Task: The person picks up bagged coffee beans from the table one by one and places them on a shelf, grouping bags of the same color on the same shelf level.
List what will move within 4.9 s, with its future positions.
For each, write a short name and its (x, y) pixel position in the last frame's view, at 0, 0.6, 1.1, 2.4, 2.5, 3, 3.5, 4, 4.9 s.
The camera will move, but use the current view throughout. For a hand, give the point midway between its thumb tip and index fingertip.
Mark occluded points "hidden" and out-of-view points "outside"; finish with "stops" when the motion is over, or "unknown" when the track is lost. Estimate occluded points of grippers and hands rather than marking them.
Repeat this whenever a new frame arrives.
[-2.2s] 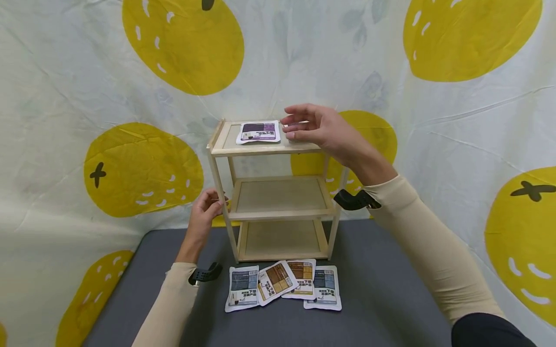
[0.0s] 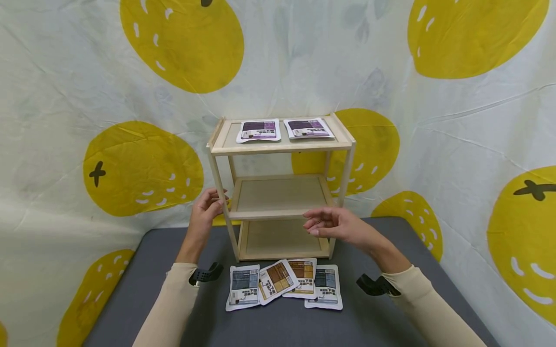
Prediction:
blue and white coffee bag: (325, 287) (325, 287) (325, 287) (325, 287) (325, 287) (325, 288) (327, 288) (330, 286) (333, 271)
right hand: (314, 226) (315, 244) (315, 253) (327, 267) (328, 268) (333, 274) (325, 276) (330, 279) (335, 262)

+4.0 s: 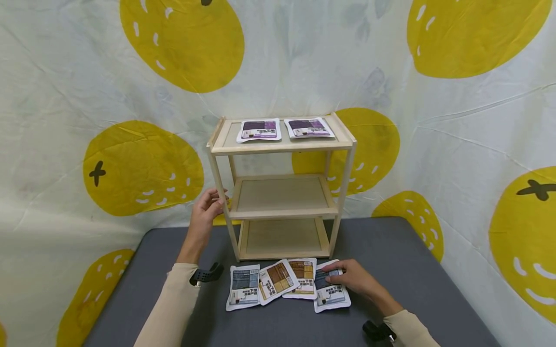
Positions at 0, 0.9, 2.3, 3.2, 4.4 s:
blue and white coffee bag: (331, 286) (334, 271) (306, 229) (298, 202) (300, 192)
right hand: (331, 278) (335, 262) (312, 221) (305, 192) (307, 182)

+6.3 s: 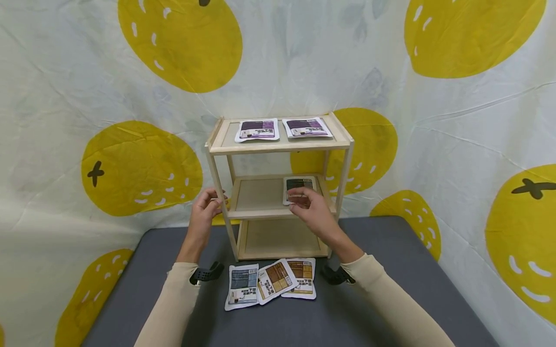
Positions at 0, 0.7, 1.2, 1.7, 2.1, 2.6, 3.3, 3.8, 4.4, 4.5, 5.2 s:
blue and white coffee bag: (243, 287) (243, 287) (243, 287) (243, 287) (243, 287) (243, 287) (243, 287) (243, 293) (248, 289) (250, 288) (258, 263)
right hand: (294, 200) (275, 228) (267, 251) (265, 262) (261, 268) (257, 273) (251, 282) (251, 286) (254, 282) (255, 281) (268, 255)

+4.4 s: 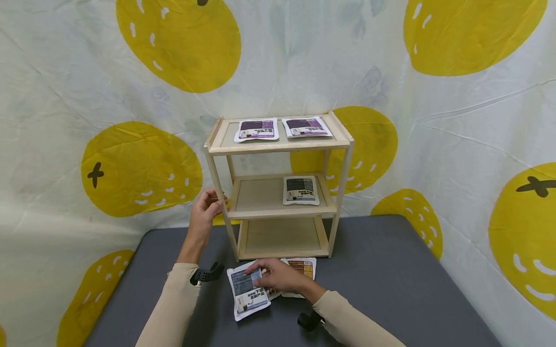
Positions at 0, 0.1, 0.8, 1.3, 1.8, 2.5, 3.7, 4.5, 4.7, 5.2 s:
blue and white coffee bag: (248, 289) (250, 288) (258, 263) (263, 236) (265, 218) (264, 200) (263, 190) stops
right hand: (254, 282) (256, 281) (268, 255) (276, 228) (279, 212) (278, 194) (277, 182) (280, 184) (282, 184) (284, 190)

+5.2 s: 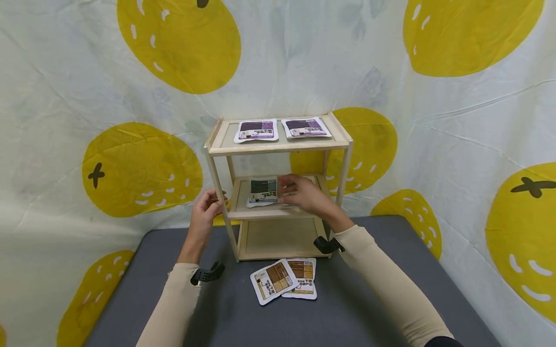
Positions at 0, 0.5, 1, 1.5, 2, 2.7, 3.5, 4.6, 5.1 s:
brown and white coffee bag: (301, 279) (301, 279) (301, 279) (301, 279) (301, 279) (301, 279) (300, 278) (302, 276) (305, 265)
right hand: (284, 190) (283, 202) (281, 219) (287, 237) (294, 250) (304, 260) (313, 268) (308, 268) (312, 258)

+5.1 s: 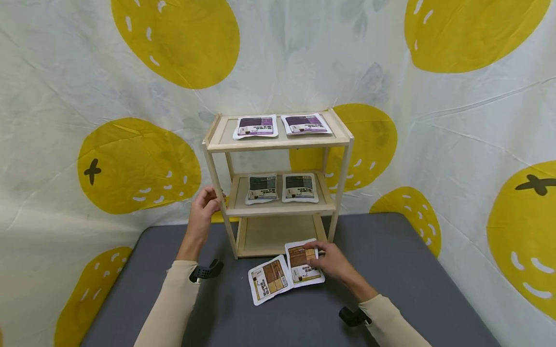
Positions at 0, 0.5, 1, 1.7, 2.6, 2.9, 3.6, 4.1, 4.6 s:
brown and white coffee bag: (304, 263) (304, 257) (304, 249) (305, 249) (298, 237) (296, 235) stops
right hand: (311, 256) (311, 250) (312, 244) (313, 243) (308, 230) (305, 227) (304, 224) (306, 225) (309, 226)

